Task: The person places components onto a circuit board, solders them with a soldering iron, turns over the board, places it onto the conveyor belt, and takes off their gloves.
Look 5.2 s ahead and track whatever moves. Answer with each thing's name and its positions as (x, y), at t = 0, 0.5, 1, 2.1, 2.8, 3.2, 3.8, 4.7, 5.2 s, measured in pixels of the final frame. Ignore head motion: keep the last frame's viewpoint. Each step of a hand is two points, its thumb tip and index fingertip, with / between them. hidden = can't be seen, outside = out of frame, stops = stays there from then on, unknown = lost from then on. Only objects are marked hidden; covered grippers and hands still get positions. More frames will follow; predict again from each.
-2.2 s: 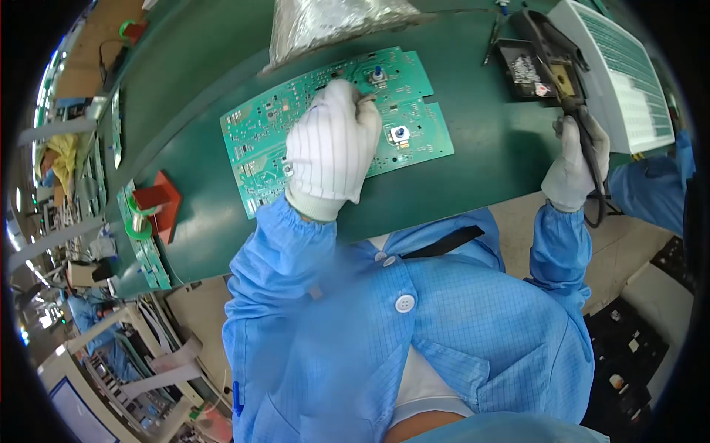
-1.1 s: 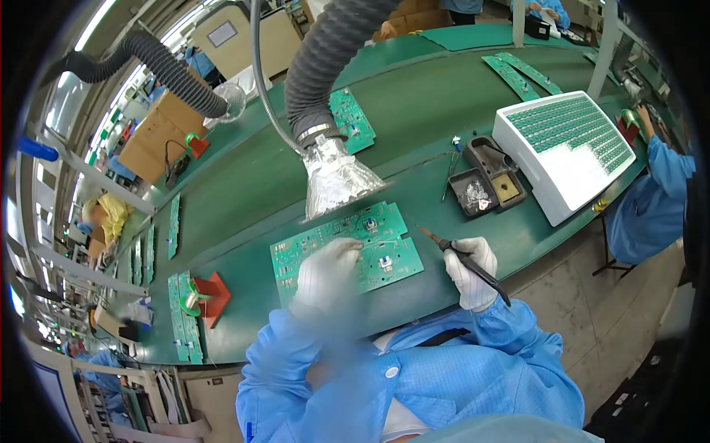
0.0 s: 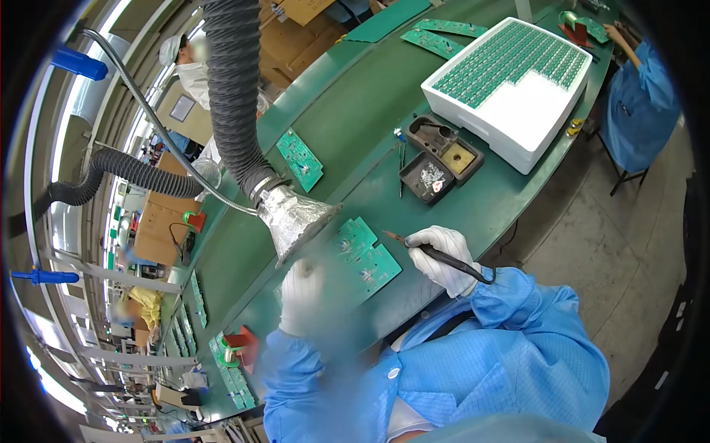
black soldering iron: (427, 250) (429, 251) (419, 255) (404, 283) (403, 284) (402, 284) (401, 285) (401, 287) (367, 319)
green circuit board with blue knob: (333, 250) (333, 250) (333, 250) (333, 250) (333, 250) (333, 250) (333, 250) (321, 265) (315, 274)
green circuit board with blue knob: (355, 282) (355, 282) (355, 282) (355, 282) (355, 282) (355, 282) (355, 282) (338, 296) (334, 301)
thin solder wire: hidden hidden (329, 256) (342, 263) (350, 261) (347, 266) (349, 261) (341, 262) (337, 286)
left hand: (324, 268)/(316, 264) (327, 267)/(318, 264) (324, 259)/(317, 262) (338, 265)/(329, 263) (344, 265)/(335, 264) (343, 268)/(334, 272) (367, 268)/(341, 273) (351, 273)/(338, 277) (336, 289)/(330, 293)
right hand: (412, 250)/(416, 242) (412, 249)/(413, 241) (410, 255)/(407, 247) (398, 283)/(394, 277) (398, 284)/(393, 278) (397, 284)/(392, 278) (397, 286)/(391, 279) (399, 289)/(392, 286) (362, 311)/(353, 309)

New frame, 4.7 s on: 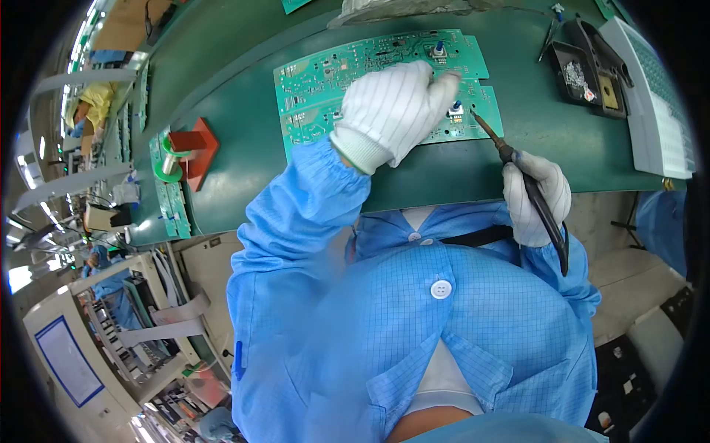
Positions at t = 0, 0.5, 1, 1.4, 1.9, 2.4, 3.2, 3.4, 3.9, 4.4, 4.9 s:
black soldering iron: (521, 173) (465, 190) (454, 185) (456, 185) (455, 184) (452, 191) (475, 199) (519, 172) (531, 151) (537, 150) (521, 161)
green circuit board with blue knob: (388, 117) (381, 121) (381, 121) (381, 121) (381, 121) (381, 121) (388, 119) (377, 127) stops
thin solder wire: (442, 75) (413, 105) (419, 110) (421, 112) (424, 113) (437, 81) (421, 112) (417, 120) (407, 138) (413, 136) (416, 130)
left hand: (446, 99)/(420, 92) (406, 108)/(391, 108) (399, 114)/(387, 116) (402, 120)/(392, 117) (405, 120)/(397, 116) (434, 93)/(417, 82) (469, 106)/(411, 86) (441, 116)/(400, 97) (400, 140)/(389, 137) (398, 134)/(392, 134) (397, 127)/(394, 123)
right hand: (510, 169)/(516, 164) (454, 170)/(454, 164) (442, 161)/(441, 154) (442, 162)/(443, 155) (443, 162)/(444, 155) (452, 170)/(444, 157) (466, 181)/(467, 174) (506, 165)/(511, 157) (525, 150)/(525, 136) (534, 157)/(533, 145) (518, 176)/(521, 165)

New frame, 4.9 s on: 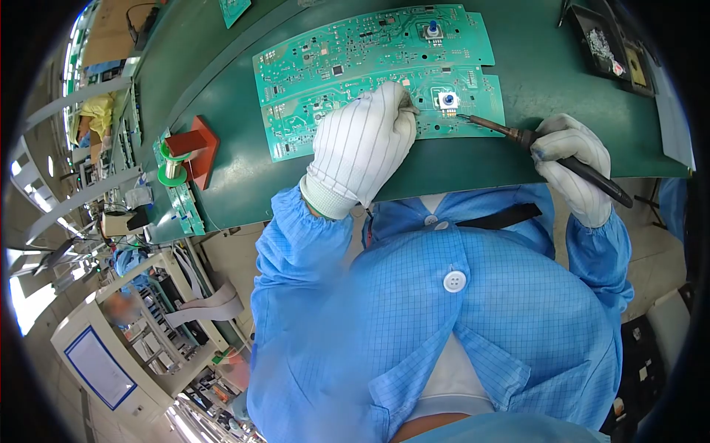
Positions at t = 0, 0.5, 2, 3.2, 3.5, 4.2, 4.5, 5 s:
black soldering iron: (546, 147) (541, 152) (536, 160) (527, 160) (532, 164) (522, 158) (521, 159) (532, 157)
left hand: (400, 108)/(396, 105) (405, 111)/(399, 104) (413, 121)/(406, 113) (413, 121)/(402, 117) (411, 121)/(400, 118) (409, 123)/(406, 114) (411, 124)/(408, 114) (412, 118)/(400, 113)
right hand: (542, 164)/(545, 152) (536, 168)/(539, 153) (530, 176)/(526, 159) (521, 178)/(517, 161) (526, 181)/(522, 167) (517, 177)/(509, 161) (517, 177)/(509, 161) (530, 176)/(525, 155)

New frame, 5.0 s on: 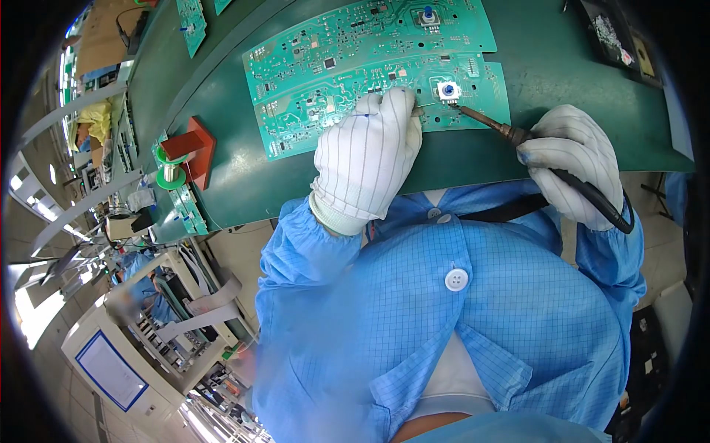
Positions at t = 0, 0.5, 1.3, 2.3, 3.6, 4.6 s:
black soldering iron: (539, 152) (597, 130) (546, 149) (657, 93) (641, 71) (643, 68)
green circuit board with blue knob: (366, 37) (366, 37) (366, 37) (422, 39) (446, 30) (447, 44)
green circuit board with blue knob: (380, 94) (380, 94) (380, 94) (443, 110) (460, 114) (461, 121)
thin solder wire: (425, 106) (425, 105) (291, 96) (278, 90) (262, 58) (248, 61)
left hand: (411, 111)/(397, 105) (404, 110)/(399, 103) (278, 113)/(280, 105) (314, 107)/(298, 108) (302, 79)/(286, 81) (295, 81)/(277, 83)
right hand: (537, 171)/(532, 150) (593, 141)/(585, 117) (549, 171)/(541, 149) (650, 108)/(654, 88) (631, 84)/(638, 69) (643, 83)/(644, 70)

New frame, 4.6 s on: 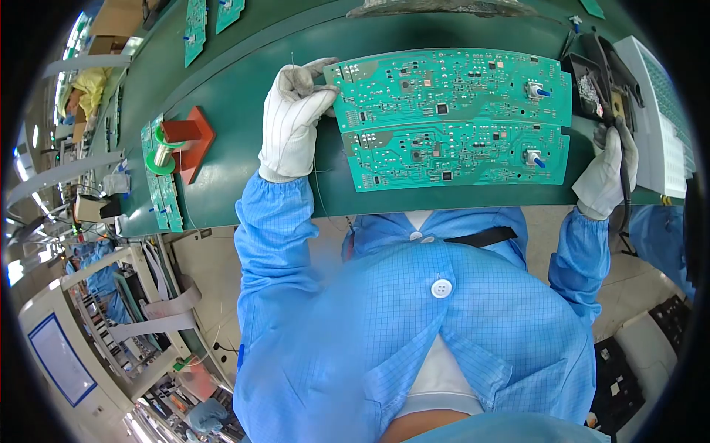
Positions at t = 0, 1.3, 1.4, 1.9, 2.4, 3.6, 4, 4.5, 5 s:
black soldering iron: (616, 120) (625, 77) stops
green circuit board with blue knob: (455, 89) (458, 88) (459, 87) (467, 129) (473, 179) (472, 186) (469, 182) (478, 162) (458, 67)
green circuit board with blue knob: (457, 155) (461, 156) (461, 155) (467, 132) (461, 133) (462, 134) (460, 130) (467, 122) (544, 80)
thin solder wire: (293, 60) (289, 66) (287, 66) (242, 133) hidden (350, 101) (353, 100) (353, 101) (239, 101)
left hand: (330, 91)/(311, 88) (329, 92)/(302, 91) (329, 92)/(301, 91) (328, 134)/(275, 144) (360, 142)/(351, 118) (367, 134)/(349, 109) (367, 132)/(348, 107) (358, 126)/(346, 118) unknown
right hand: (614, 132)/(616, 121) (637, 120)/(643, 103) (628, 131)/(628, 116) (583, 142)/(583, 127) (570, 145)/(570, 124) (566, 151)/(569, 132) (562, 150)/(569, 127) (572, 144)/(572, 129) (554, 212)/(674, 151)

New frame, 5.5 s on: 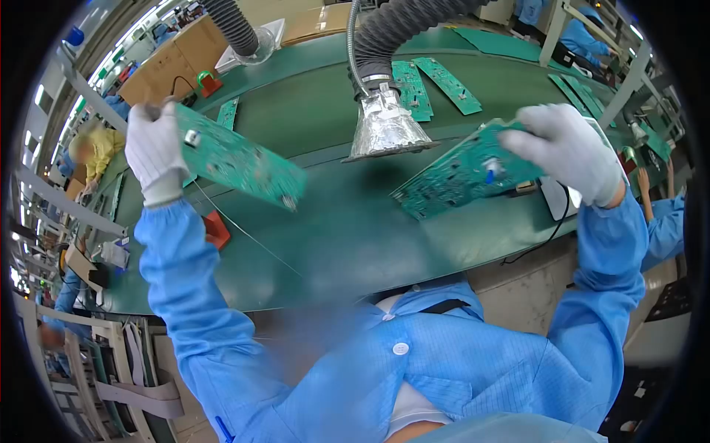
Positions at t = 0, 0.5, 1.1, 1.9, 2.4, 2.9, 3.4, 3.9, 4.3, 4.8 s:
green circuit board with blue knob: (235, 158) (262, 121) stops
green circuit board with blue knob: (472, 172) (487, 64) (424, 68) (433, 86) stops
thin solder wire: (200, 188) (262, 193) (253, 145) (307, 210) (309, 196) (300, 195) (283, 202) (275, 192) (272, 222) (294, 401)
white work glove: hidden hidden hidden (387, 260) (326, 243) (326, 243) (326, 239) (331, 208) stops
left hand: (168, 101)/(155, 111) (272, 159)/(260, 155) (258, 156)/(280, 170) (323, 202)/(317, 203) (298, 202)/(296, 199) (302, 204)/(297, 197) (299, 204)/(292, 200) (277, 182)/(273, 176) (287, 201)/(282, 194) (291, 208)/(263, 186)
right hand: (515, 142)/(515, 125) (528, 40)/(525, 41) (412, 69)/(410, 78) (401, 269)/(370, 252) outside outside (478, 416)/(447, 408) (480, 410)/(466, 403) outside unknown

